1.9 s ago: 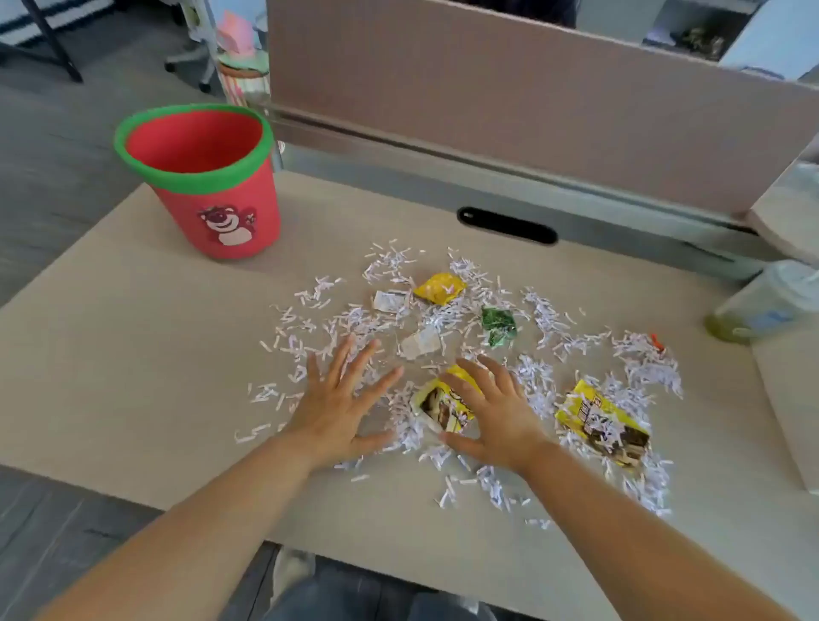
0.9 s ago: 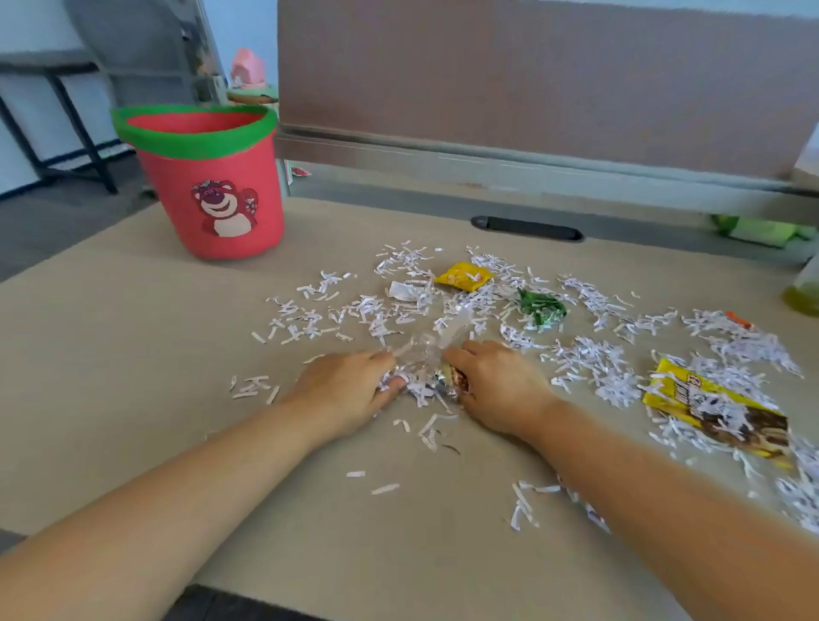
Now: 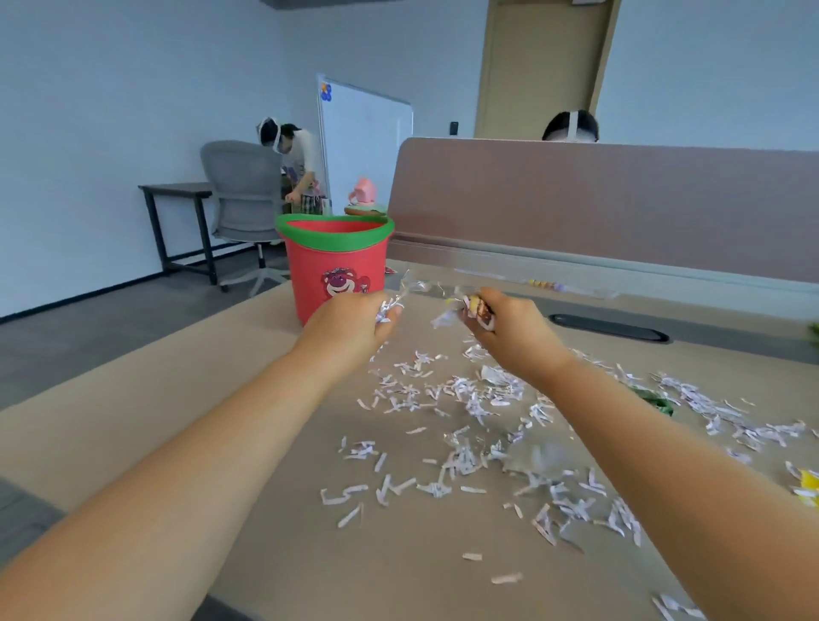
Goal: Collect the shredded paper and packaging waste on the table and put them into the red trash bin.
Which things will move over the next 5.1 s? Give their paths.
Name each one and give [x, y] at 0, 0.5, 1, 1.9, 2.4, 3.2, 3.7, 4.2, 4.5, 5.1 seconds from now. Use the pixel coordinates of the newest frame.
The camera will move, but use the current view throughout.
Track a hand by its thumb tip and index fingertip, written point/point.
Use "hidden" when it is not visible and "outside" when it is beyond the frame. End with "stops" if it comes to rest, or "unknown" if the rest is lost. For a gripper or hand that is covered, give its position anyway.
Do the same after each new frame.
red trash bin with green rim: [335, 262] [335, 262] [335, 262] [333, 270] [310, 294] [315, 297] stops
white shredded paper: [422, 311] [366, 212] [369, 224] [366, 208] [296, 203] [411, 385] stops
small yellow and brown wrapper: [479, 309] [414, 231] [403, 226] [391, 215] [322, 201] hidden hidden hidden hidden hidden
clear plastic film: [429, 287] [383, 187] [370, 212] hidden hidden hidden hidden hidden hidden hidden
left hand: [397, 303]/[376, 324] [343, 191]/[339, 204] [358, 207]/[341, 219] [339, 265]/[323, 250] [314, 284]/[291, 256] [311, 278]/[291, 250] [311, 277]/[300, 246] [321, 293]/[323, 265] [400, 412]/[395, 367] [510, 514]/[450, 361]
right hand: [456, 307]/[463, 307] [400, 234]/[418, 243] [387, 225]/[401, 234] [377, 216]/[389, 225] [309, 216]/[320, 201] [334, 235]/[326, 236] [335, 253]/[334, 237] [371, 243]/[366, 223] [455, 365]/[454, 348] [641, 552]/[640, 461]

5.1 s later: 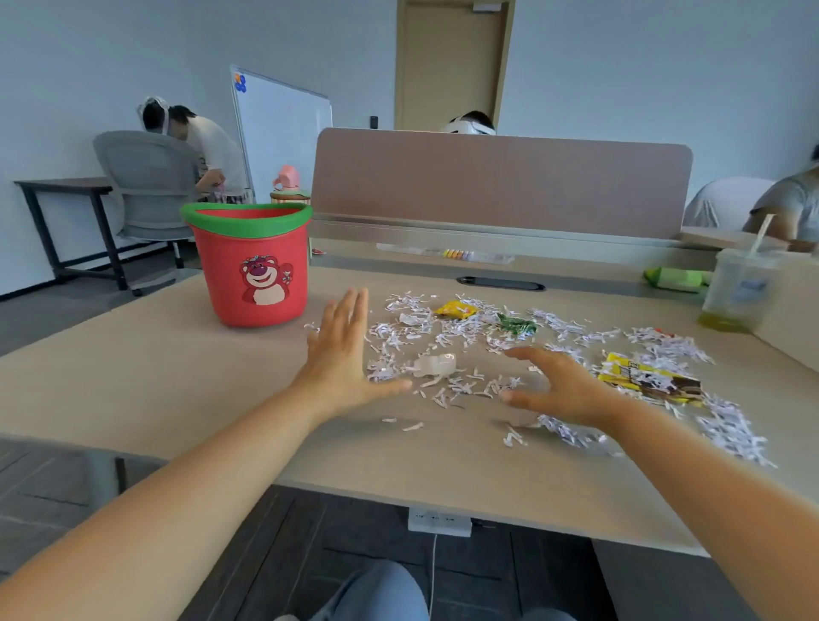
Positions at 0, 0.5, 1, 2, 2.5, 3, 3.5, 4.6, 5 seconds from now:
white shredded paper: [512, 352] [482, 352] [429, 337] [392, 246] [330, 199] [322, 206] [272, 167] [379, 352] [379, 352]
clear wrapper with blue and yellow label: [434, 365] [434, 365] [433, 317] [355, 267] [285, 211] [275, 221] [213, 179] hidden hidden
small white and yellow wrapper: [412, 319] [412, 319] [392, 286] [344, 206] [283, 189] hidden hidden hidden hidden
left hand: [413, 386]/[365, 289] [437, 395]/[431, 344] [432, 352]/[421, 323] [353, 217]/[333, 234] [288, 192]/[258, 204] [269, 204]/[270, 217] [231, 196]/[208, 228] [220, 199]/[204, 231] [221, 199]/[207, 231]
right hand: [497, 396]/[501, 349] [470, 403]/[487, 336] [433, 355]/[436, 322] [384, 221]/[396, 234] [318, 164]/[329, 181] [305, 170]/[314, 185] [250, 127]/[261, 146] [232, 184]/[239, 198] [227, 165]/[247, 206]

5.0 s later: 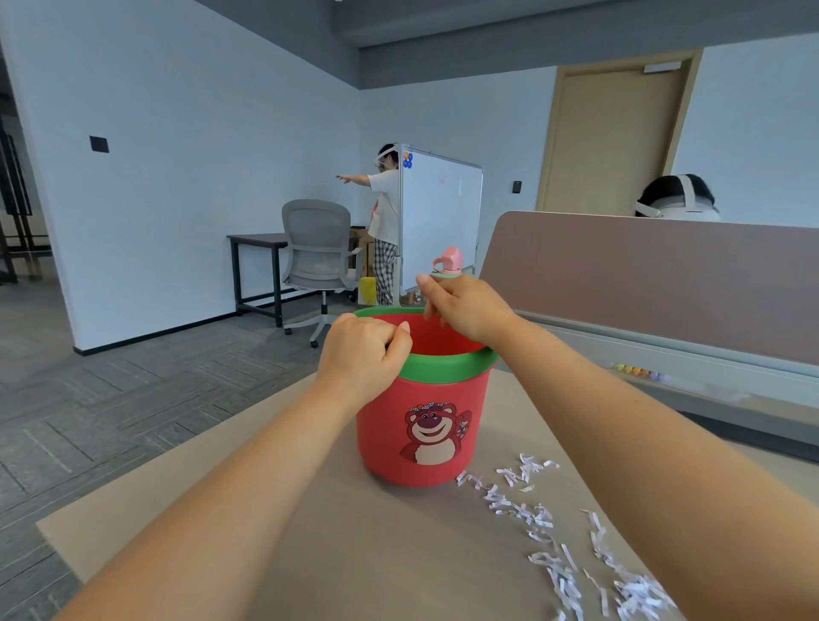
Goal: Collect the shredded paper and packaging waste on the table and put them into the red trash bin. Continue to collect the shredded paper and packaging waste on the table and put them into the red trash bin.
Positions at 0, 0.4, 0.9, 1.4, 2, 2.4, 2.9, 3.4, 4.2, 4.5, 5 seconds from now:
white shredded paper: [563, 538] [563, 538] [563, 538] [563, 538] [563, 538] outside outside outside [603, 356] [524, 298] [515, 303]
large yellow and brown wrapper: outside outside outside outside outside outside outside outside [619, 356] [526, 292] [507, 295]
left hand: [405, 323]/[382, 364] [406, 318]/[383, 362] [453, 366]/[451, 356] outside/[550, 581] outside outside outside outside [568, 315]/[548, 360] [470, 271]/[450, 305] [453, 303]/[449, 316]
right hand: [415, 273]/[426, 320] [450, 310]/[427, 305] [509, 326]/[493, 314] [708, 591]/[684, 559] outside outside outside outside [617, 343]/[630, 367] [525, 278]/[529, 300] [505, 277]/[520, 304]

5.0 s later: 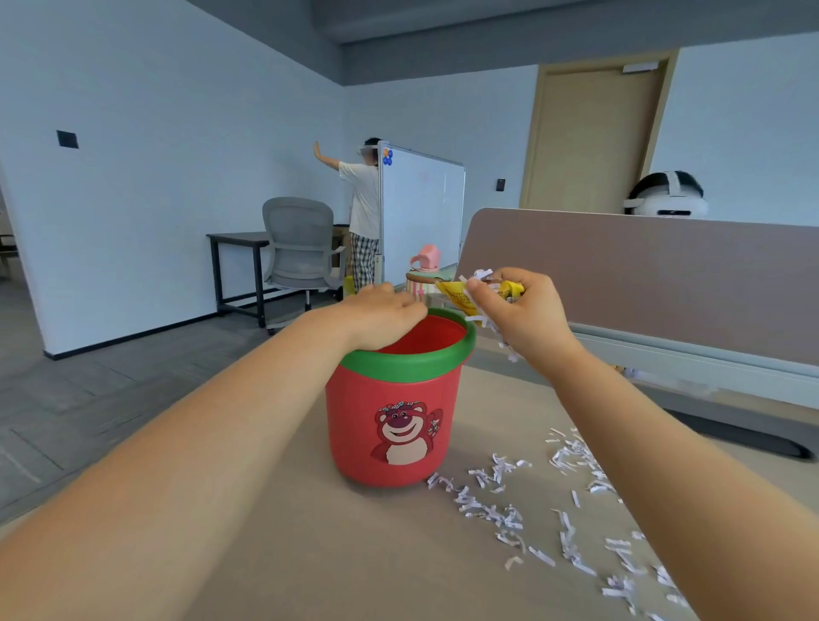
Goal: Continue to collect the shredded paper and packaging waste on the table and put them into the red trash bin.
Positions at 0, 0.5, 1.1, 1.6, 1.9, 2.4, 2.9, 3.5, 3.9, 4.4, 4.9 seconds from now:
white shredded paper: [484, 301] [440, 287] [399, 342] [506, 518] [506, 518] [506, 518] [546, 513] [610, 512] [587, 526] [662, 553] [644, 565]
large yellow and brown wrapper: [473, 293] [432, 273] [396, 339] hidden hidden hidden hidden hidden hidden hidden hidden
small yellow packet: [679, 492] [679, 492] [679, 492] [679, 492] [679, 492] [679, 492] [679, 492] [679, 492] [679, 492] [681, 498] [675, 540]
left hand: [420, 302]/[418, 315] [385, 296]/[363, 335] [363, 309]/[358, 357] [364, 312]/[351, 355] [364, 313]/[354, 356] [377, 307]/[370, 337] [493, 504]/[475, 445] [540, 487]/[531, 448] [520, 468]/[523, 446] [611, 515]/[620, 498] outside/[618, 528]
right hand: [470, 275]/[485, 302] [427, 256]/[433, 284] [381, 315]/[399, 324] [386, 308]/[409, 331] [403, 297]/[407, 320] [465, 315]/[449, 285] [529, 489]/[502, 460] [609, 444]/[594, 417] [565, 457]/[543, 439] [711, 498]/[673, 473] [670, 610]/[637, 528]

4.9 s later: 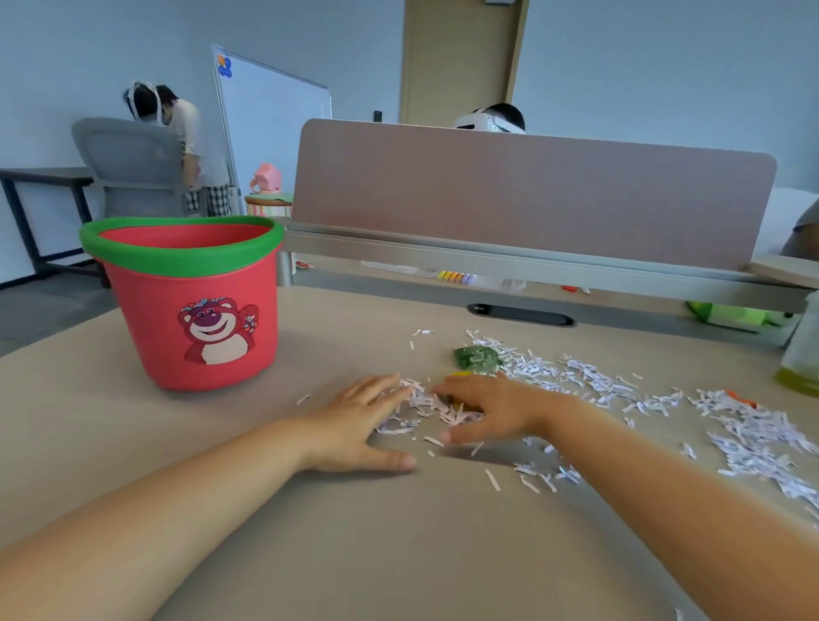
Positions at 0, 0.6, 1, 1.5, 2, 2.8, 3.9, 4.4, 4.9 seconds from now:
red trash bin with green rim: [192, 305] [192, 305] [192, 305] [192, 305] [192, 305] [201, 306] [210, 310] [217, 302] [217, 302]
white shredded paper: [429, 407] [441, 402] [425, 367] [321, 205] [303, 201] [220, 238] [566, 389] stops
small yellow packet: [458, 388] [400, 325] [357, 279] [299, 215] [247, 200] hidden hidden hidden hidden
left hand: [418, 476]/[414, 387] [440, 399]/[421, 396] [399, 373]/[385, 381] [223, 150]/[217, 162] [230, 223]/[226, 232] [145, 213]/[129, 258] [140, 238]/[137, 242] [138, 314]/[109, 266] [333, 426]/[296, 394]
right hand: [439, 431]/[430, 385] [446, 401]/[454, 390] [431, 354]/[442, 363] [302, 187]/[316, 211] [265, 175]/[276, 200] [167, 205]/[191, 216] [204, 243]/[216, 243] [230, 239]/[217, 216] [406, 372]/[402, 340]

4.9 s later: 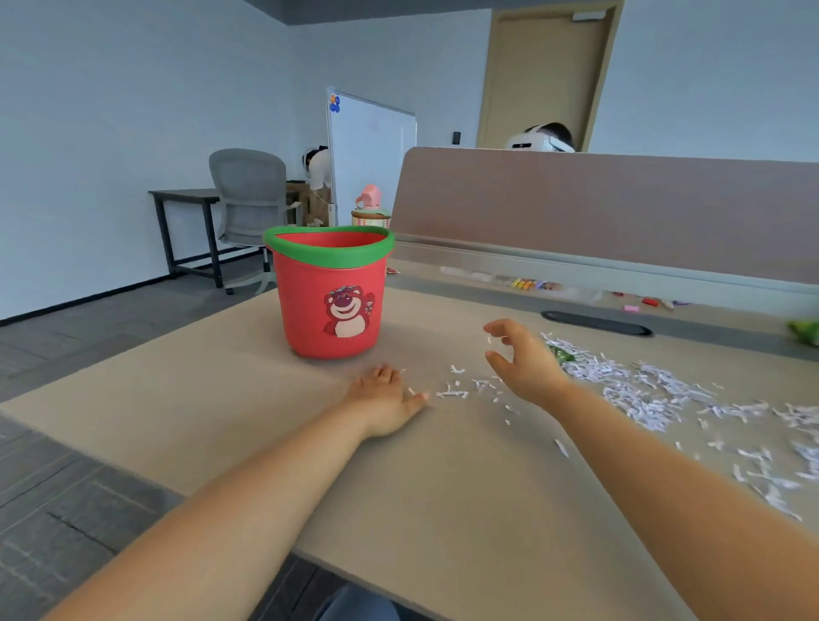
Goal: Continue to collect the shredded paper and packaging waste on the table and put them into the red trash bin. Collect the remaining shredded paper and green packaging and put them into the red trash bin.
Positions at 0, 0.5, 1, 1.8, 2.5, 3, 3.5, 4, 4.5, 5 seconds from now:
white shredded paper: [646, 391] [646, 391] [646, 391] [698, 430] [679, 424] [640, 404] [509, 237] [410, 194] [395, 194] [351, 203]
left hand: [425, 392]/[394, 367] [552, 408]/[519, 358] [639, 500]/[613, 418] [697, 424]/[663, 369] [665, 413]/[666, 386] [638, 381]/[615, 388] [494, 219]/[482, 239] [360, 202]/[345, 229] [341, 227]/[345, 235] [311, 205]/[303, 243]
right hand: [488, 352]/[485, 328] [685, 426]/[687, 406] [678, 542]/[691, 446] [767, 411]/[790, 379] [721, 464]/[711, 388] [655, 384]/[661, 389] [518, 226]/[531, 247] [392, 171]/[399, 189] [368, 178]/[372, 200] [324, 189]/[333, 207]

